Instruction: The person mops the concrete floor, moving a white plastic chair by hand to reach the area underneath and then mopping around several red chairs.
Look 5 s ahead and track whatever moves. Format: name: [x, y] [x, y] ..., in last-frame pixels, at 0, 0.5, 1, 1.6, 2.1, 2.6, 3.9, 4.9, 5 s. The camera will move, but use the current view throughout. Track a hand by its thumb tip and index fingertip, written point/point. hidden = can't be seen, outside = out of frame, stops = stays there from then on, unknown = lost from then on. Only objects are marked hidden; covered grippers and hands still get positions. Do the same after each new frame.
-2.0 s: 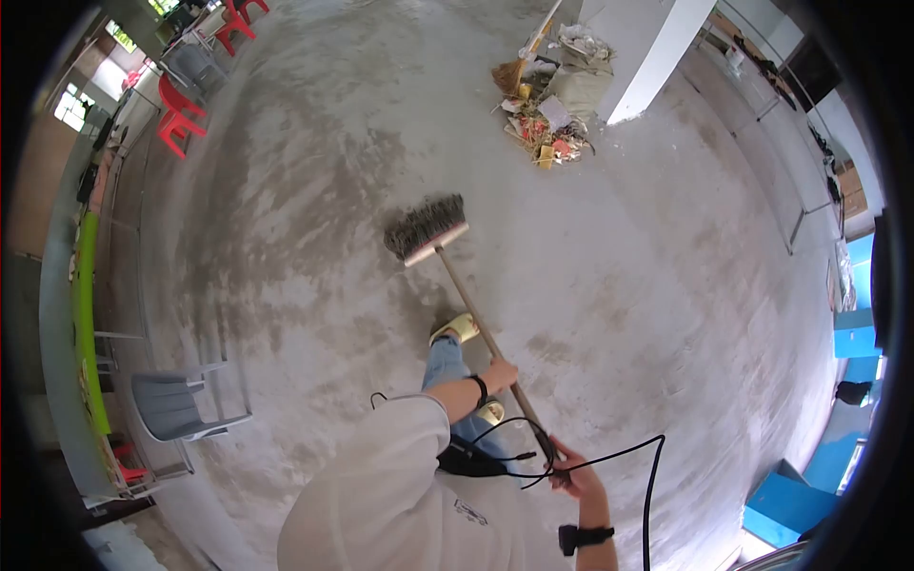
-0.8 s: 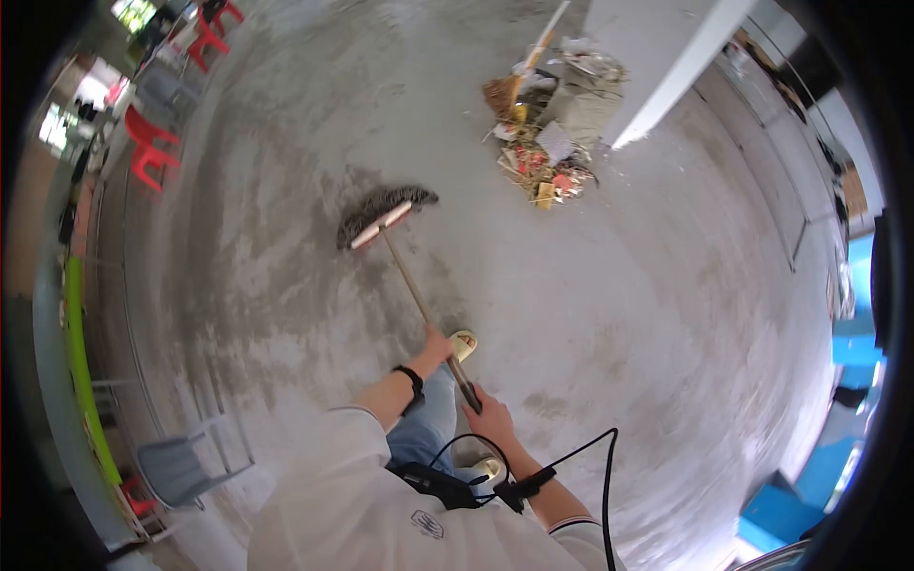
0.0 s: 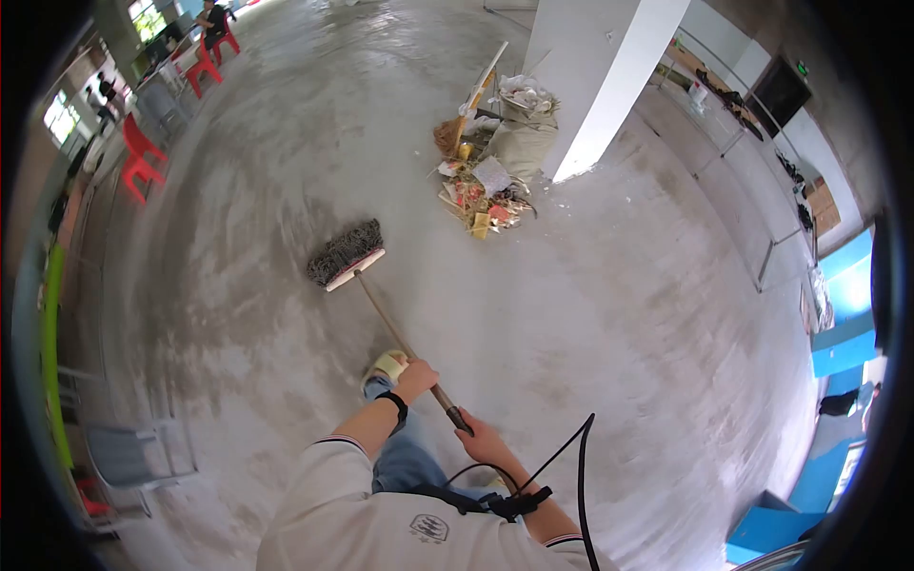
string mop with wooden handle: [360, 278] [489, 444] [474, 419] [381, 275] [393, 288] [534, 453] [555, 448] [415, 239] [414, 204]
left hand: [431, 377]/[414, 365] [558, 558]/[553, 560] [517, 540]/[515, 537] [477, 407]/[442, 387] [498, 413]/[463, 395] [608, 534]/[596, 527] [583, 541]/[587, 533] [498, 333]/[490, 313] [479, 312]/[468, 293]
right hand: [458, 434]/[461, 411] outside outside [491, 442]/[492, 416] [515, 453]/[517, 424] [630, 563]/[628, 547] outside/[617, 561] [542, 365]/[542, 359] [515, 332]/[517, 329]

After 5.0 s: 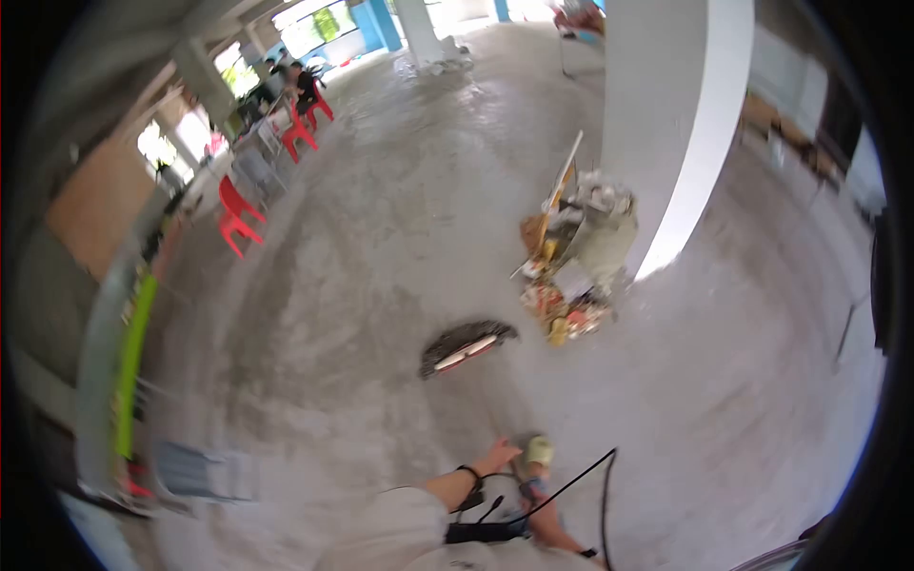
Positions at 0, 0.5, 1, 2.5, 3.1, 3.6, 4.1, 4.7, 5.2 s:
string mop with wooden handle: [468, 358] [430, 275] [379, 213] [382, 216] [344, 178] [349, 187] [411, 210] [440, 182] [422, 130]
left hand: [518, 452]/[514, 432] [480, 344]/[470, 337] [420, 270]/[411, 267] [422, 280]/[409, 274] [379, 208]/[371, 209] [392, 226]/[379, 225] [441, 296]/[441, 277] [430, 255]/[435, 242] [429, 166]/[428, 177]
right hand: [524, 496]/[531, 490] [479, 351]/[483, 347] [413, 267]/[418, 260] [417, 284]/[421, 276] [373, 200]/[377, 198] [381, 216]/[387, 211] [399, 270]/[420, 269] [404, 262]/[419, 260] [418, 166]/[426, 160]

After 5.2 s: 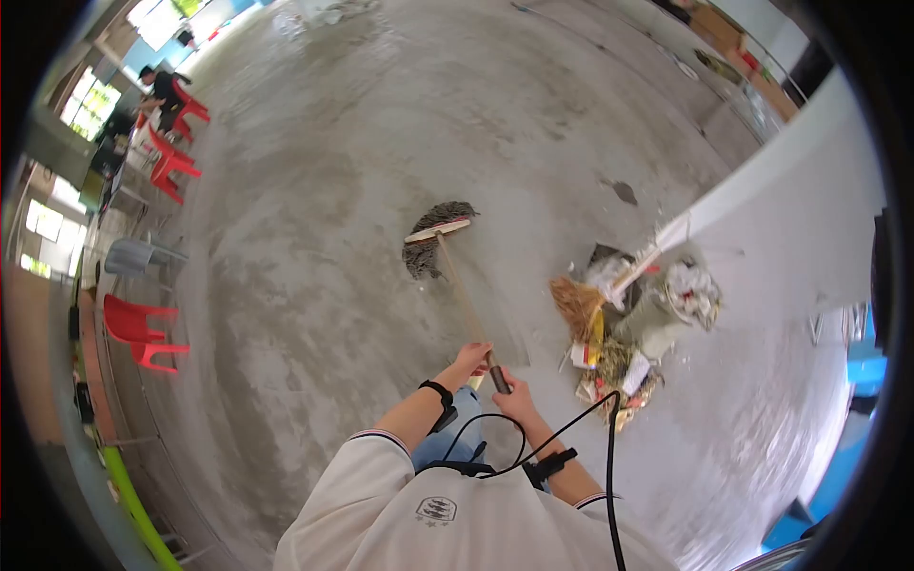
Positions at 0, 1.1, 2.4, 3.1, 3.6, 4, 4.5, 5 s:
string mop with wooden handle: [441, 241] [462, 310] [320, 145] [389, 219] [390, 180] [362, 136] [429, 124] [519, 143]
left hand: [494, 346]/[482, 345] [525, 387]/[526, 384] [392, 206]/[398, 211] [440, 284]/[445, 285] [426, 250]/[422, 252] [405, 199]/[406, 205] [483, 196]/[479, 198] [559, 239]/[561, 240]
right hand: [499, 388]/[504, 360] [573, 475]/[577, 456] [390, 225]/[394, 209] [487, 360]/[487, 337] [445, 296]/[453, 293] [425, 196]/[431, 192] [528, 192]/[528, 189] [617, 249]/[618, 243]

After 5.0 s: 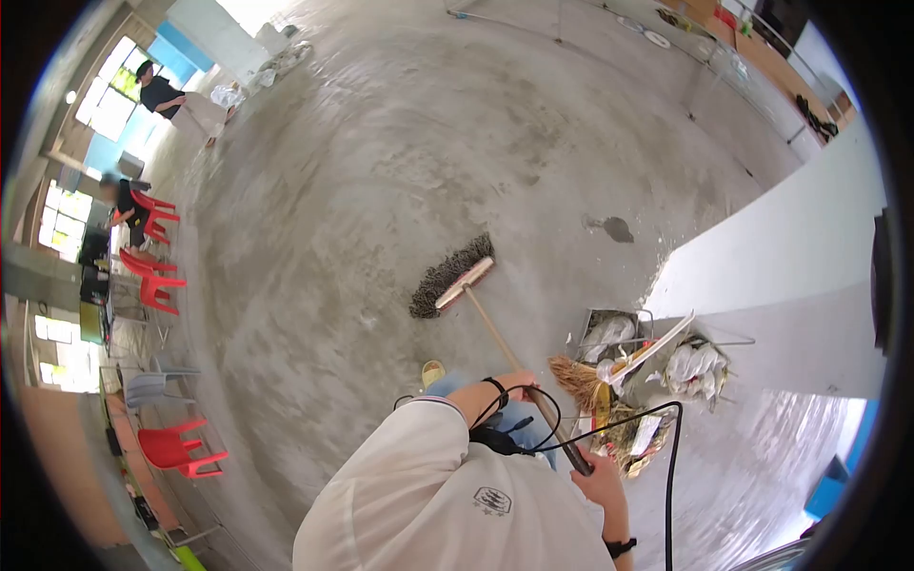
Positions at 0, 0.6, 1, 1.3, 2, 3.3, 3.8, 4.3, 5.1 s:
string mop with wooden handle: [470, 293] [394, 211] [332, 165] [329, 166] [414, 240] [307, 129] [362, 134] [424, 122] [337, 81]
left hand: [536, 382]/[539, 383] [462, 290]/[460, 291] [392, 232]/[385, 225] [394, 224]/[396, 224] [506, 355]/[500, 356] [373, 157]/[376, 160] [447, 187]/[443, 199] [475, 218]/[463, 229] [398, 111]/[400, 120]
right hand: [575, 475]/[582, 451] [496, 339]/[496, 322] [404, 245]/[409, 234] [410, 246]/[414, 229] [517, 399]/[526, 382] [366, 156]/[372, 152] [442, 175]/[446, 175] [472, 217]/[485, 213] [389, 91]/[393, 90]

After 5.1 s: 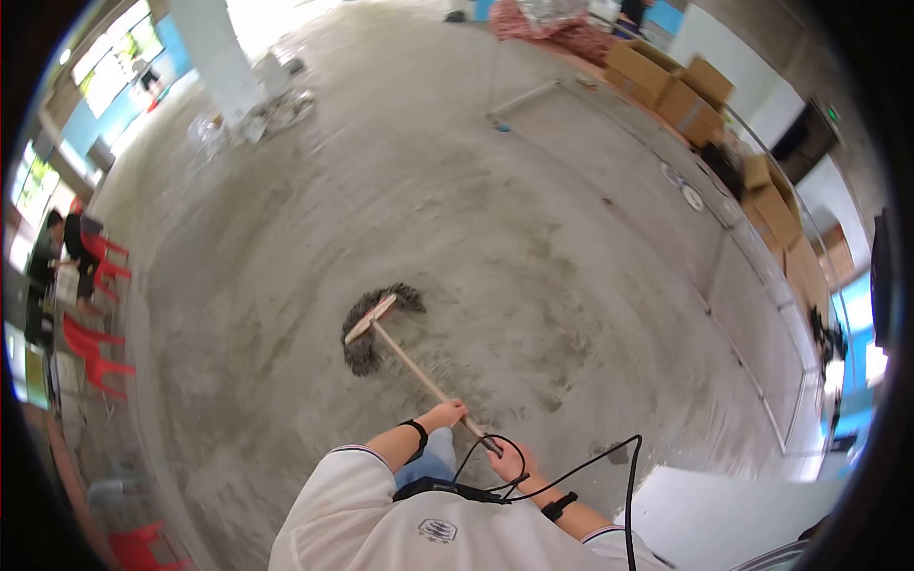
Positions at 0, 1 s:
string mop with wooden handle: [377, 327] [469, 366]
left hand: [467, 412]/[464, 415] [562, 433]/[559, 439]
right hand: [489, 454]/[490, 443] [602, 472]/[595, 461]

